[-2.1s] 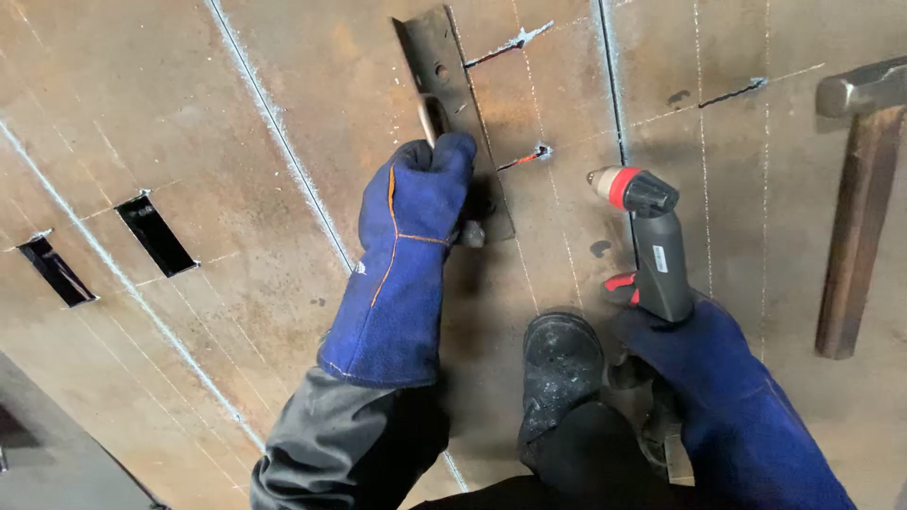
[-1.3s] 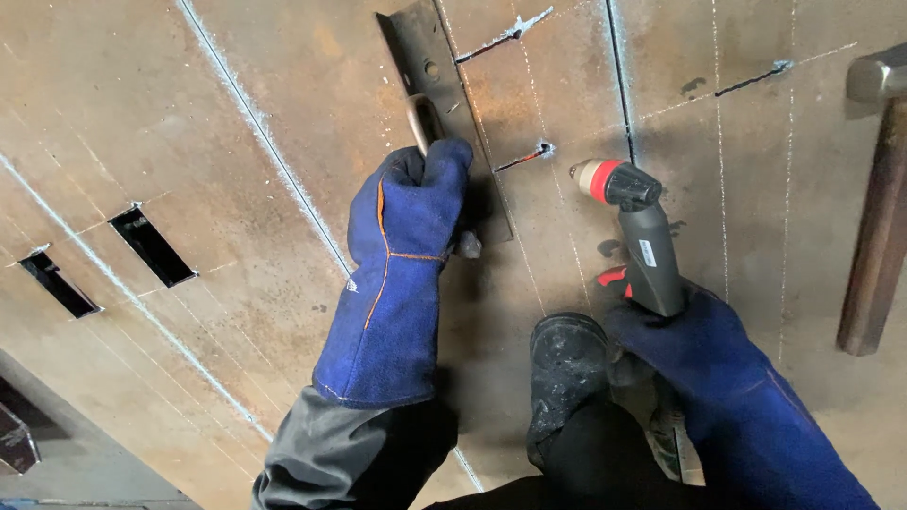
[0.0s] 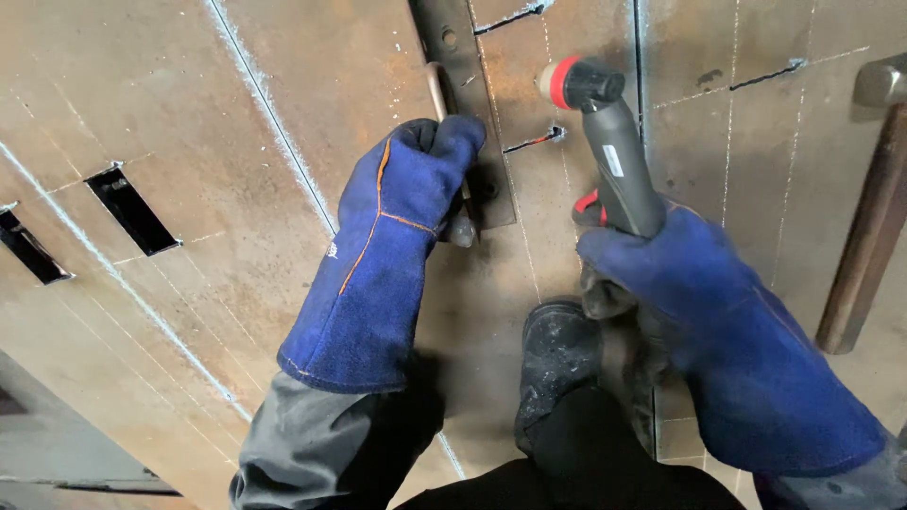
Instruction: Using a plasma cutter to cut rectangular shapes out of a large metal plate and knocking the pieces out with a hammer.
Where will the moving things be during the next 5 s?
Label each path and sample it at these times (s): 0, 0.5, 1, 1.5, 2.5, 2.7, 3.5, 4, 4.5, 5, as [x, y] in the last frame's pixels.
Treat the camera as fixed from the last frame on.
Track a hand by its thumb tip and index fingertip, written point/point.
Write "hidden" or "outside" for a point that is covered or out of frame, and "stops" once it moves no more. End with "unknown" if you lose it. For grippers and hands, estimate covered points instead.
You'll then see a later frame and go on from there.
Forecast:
black and red plasma cutter torch: [611, 146] [560, 93] [543, 90] [522, 103] stops
angle iron straightedge guide with handle: [463, 102] [459, 109] [461, 114] [462, 113] [455, 115] [459, 114] [461, 108] [465, 104] [472, 94] [482, 81]
left hand: [477, 120]/[467, 164] [472, 122]/[470, 171] [484, 126]/[475, 170] [483, 130]/[478, 173] [473, 126]/[472, 169] [477, 129]/[469, 165] [478, 123]/[475, 155] [482, 116]/[474, 152] [487, 118]/[475, 141] [456, 154]/[449, 164]
right hand: [587, 243]/[591, 215] [541, 190]/[548, 172] [530, 183]/[553, 181] [516, 196]/[538, 193] [521, 188]/[538, 185] [529, 189]/[548, 181] [525, 187]/[544, 178] [524, 190]/[542, 179] [528, 193]/[546, 190] [529, 192]/[542, 191]

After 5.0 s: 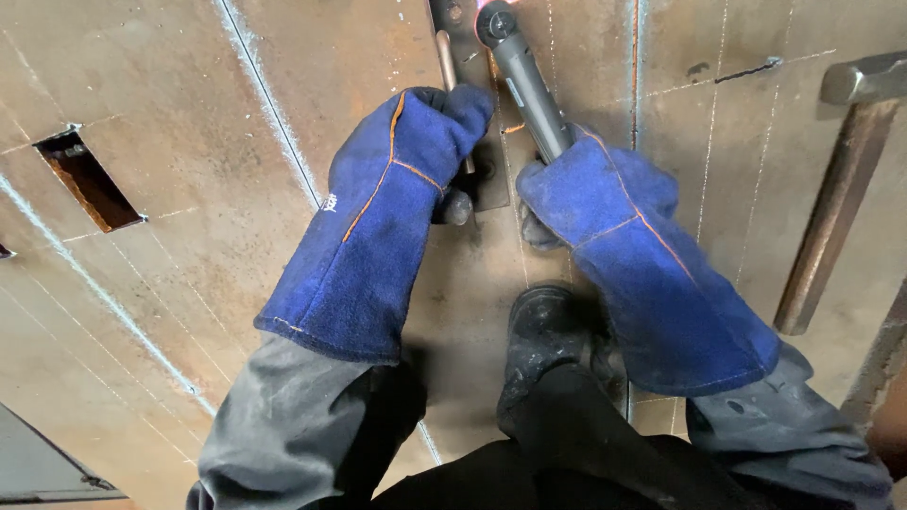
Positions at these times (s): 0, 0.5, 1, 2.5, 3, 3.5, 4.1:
black and red plasma cutter torch: [524, 81] [526, 88] [526, 95] [522, 99] [518, 101] hidden hidden
angle iron straightedge guide with handle: [466, 78] [465, 82] [459, 83] [458, 72] [452, 70] [452, 64] [452, 61]
left hand: [439, 149]/[430, 160] [444, 168]/[436, 173] [454, 175]/[445, 178] [483, 96]/[479, 97] [469, 96]/[467, 96] [465, 90]/[465, 89] [461, 83]/[462, 80]

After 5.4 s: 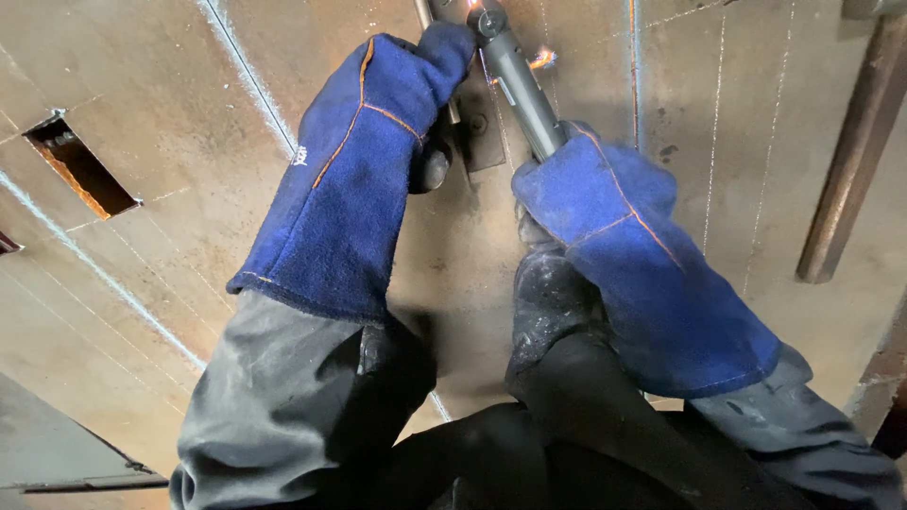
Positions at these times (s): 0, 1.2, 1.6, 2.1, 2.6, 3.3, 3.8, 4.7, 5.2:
angle iron straightedge guide with handle: [452, 34] [469, 35] [482, 40] [480, 44] [476, 46] [481, 49] stops
left hand: [464, 49]/[462, 47] [457, 84]/[451, 80] [447, 94]/[439, 90] [447, 94]/[438, 91] [441, 101]/[431, 100] [433, 111]/[422, 112] [440, 119]/[429, 122] [457, 115]/[444, 122] [463, 108]/[451, 118]

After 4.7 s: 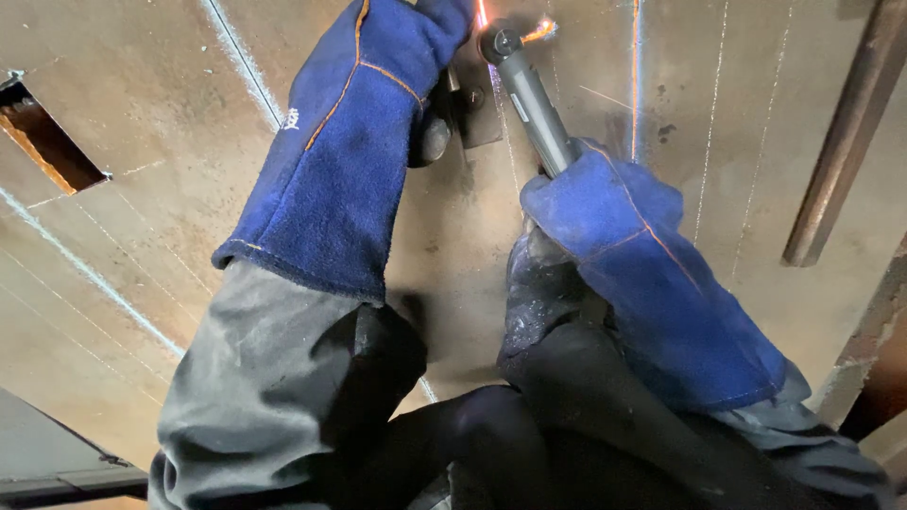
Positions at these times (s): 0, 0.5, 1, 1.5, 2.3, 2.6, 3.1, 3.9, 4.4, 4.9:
black and red plasma cutter torch: [527, 98] [529, 102] [531, 101] [528, 102] [607, 65] [642, 122] [652, 106] [650, 87] [647, 80] [649, 76]
angle iron straightedge guide with handle: [459, 28] [459, 30] [461, 25] [457, 25] outside outside outside outside outside outside
left hand: [431, 95]/[419, 103] [438, 88]/[426, 99] [435, 90]/[423, 105] [430, 91]/[420, 109] outside/[428, 17] outside/[414, 30] outside/[480, 4] outside/[488, 5] outside outside
right hand: [535, 185]/[555, 157] [536, 186]/[559, 156] [546, 185]/[560, 165] [545, 187]/[556, 163] [573, 188]/[567, 179] [604, 221]/[596, 202] [622, 207]/[608, 177] [622, 190]/[612, 145] [624, 174]/[617, 153] [627, 169]/[619, 151]

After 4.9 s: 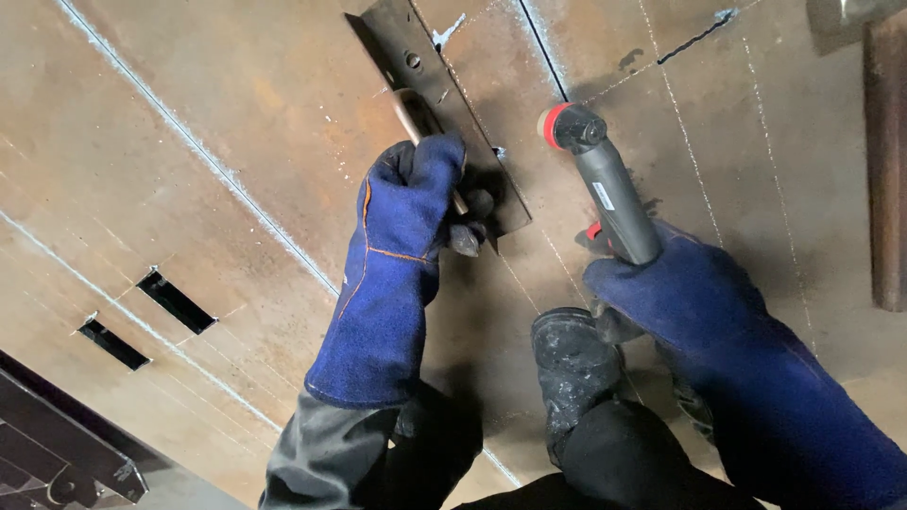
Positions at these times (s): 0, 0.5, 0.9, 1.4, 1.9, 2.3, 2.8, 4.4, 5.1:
black and red plasma cutter torch: [605, 181] [605, 179] [601, 179] [543, 127] [491, 92] [471, 107] [477, 97] [519, 76] [522, 77]
angle iron straightedge guide with handle: [442, 120] [445, 119] [444, 120] [437, 128] [421, 132] [423, 132] [420, 128] [476, 84] [476, 78]
left hand: [448, 139]/[461, 161] [448, 143]/[461, 166] [451, 140]/[461, 165] [449, 148]/[461, 166] [441, 144]/[459, 164] [441, 146]/[459, 153] [442, 140]/[455, 157] [500, 108]/[499, 106] [500, 108]/[497, 108]
right hand: [592, 266]/[597, 239] [592, 265]/[597, 241] [588, 268]/[596, 237] [541, 222]/[555, 202] [497, 187]/[506, 167] [500, 193]/[531, 169] [505, 180]/[514, 158] [729, 165]/[728, 153] [763, 210]/[761, 198]

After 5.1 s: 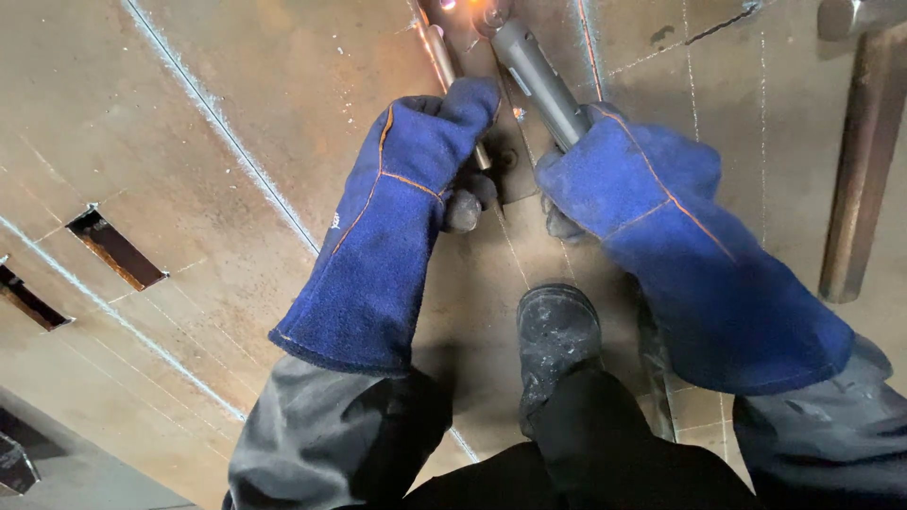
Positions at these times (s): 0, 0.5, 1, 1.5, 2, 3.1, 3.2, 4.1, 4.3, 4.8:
black and red plasma cutter torch: [530, 69] [532, 71] [530, 80] [534, 85] [536, 88] [535, 90] [534, 91] hidden hidden [541, 105]
left hand: [491, 105]/[489, 104] [490, 102]/[488, 100] [489, 103]/[487, 100] [488, 103]/[485, 100] [487, 99]/[485, 99] [486, 95]/[486, 88] [484, 93]/[484, 85] [485, 85]/[482, 81] [486, 78]/[482, 76] [479, 90]/[476, 85]
right hand: [746, 218]/[742, 207] [739, 234]/[736, 223] [708, 253]/[706, 242] [695, 264]/[693, 255] [713, 269]/[711, 260] [701, 274]/[699, 267] [704, 274]/[702, 267] unknown

